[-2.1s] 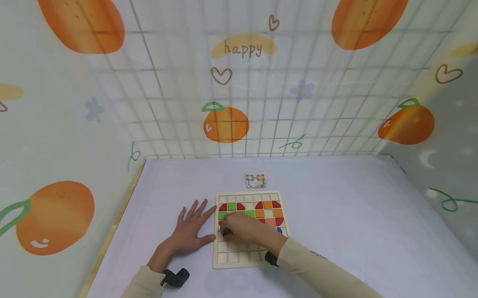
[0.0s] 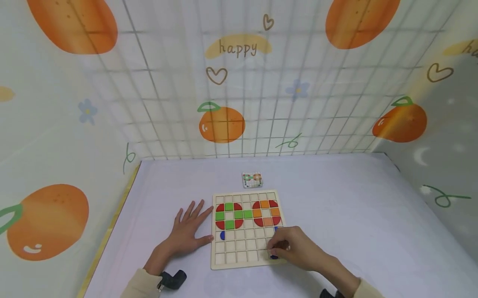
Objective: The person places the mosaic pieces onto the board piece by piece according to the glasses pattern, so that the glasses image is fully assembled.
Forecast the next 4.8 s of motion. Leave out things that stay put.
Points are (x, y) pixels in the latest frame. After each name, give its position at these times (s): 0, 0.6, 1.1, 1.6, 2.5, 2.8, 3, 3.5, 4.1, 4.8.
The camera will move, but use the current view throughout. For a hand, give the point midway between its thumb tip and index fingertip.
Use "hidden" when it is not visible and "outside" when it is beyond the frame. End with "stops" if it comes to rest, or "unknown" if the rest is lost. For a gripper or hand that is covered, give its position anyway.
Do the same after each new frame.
blue semicircle mosaic piece: (273, 256) (224, 249) stops
blue semicircle mosaic piece: (309, 264) (309, 264) (309, 264) (309, 264) (309, 264) (309, 264) (308, 265) (313, 279) (305, 275) (303, 280)
right hand: (267, 252) (220, 243) (216, 248) (218, 247) (278, 253) (306, 266) (306, 267) (302, 268) (301, 276) (299, 281)

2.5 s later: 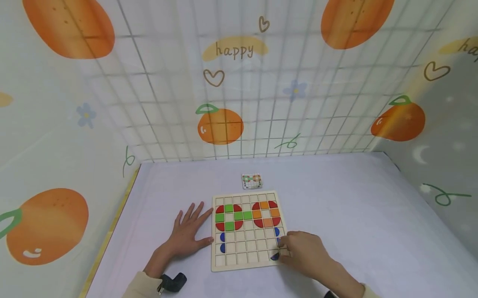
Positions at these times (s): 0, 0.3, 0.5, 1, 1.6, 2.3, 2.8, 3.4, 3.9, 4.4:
blue semicircle mosaic piece: (309, 265) (309, 265) (308, 266) (313, 280) (305, 276) (303, 281) (258, 257) (229, 257) stops
right hand: (278, 254) (306, 267) (306, 267) (302, 269) (301, 277) (299, 282) (256, 258) (228, 259) stops

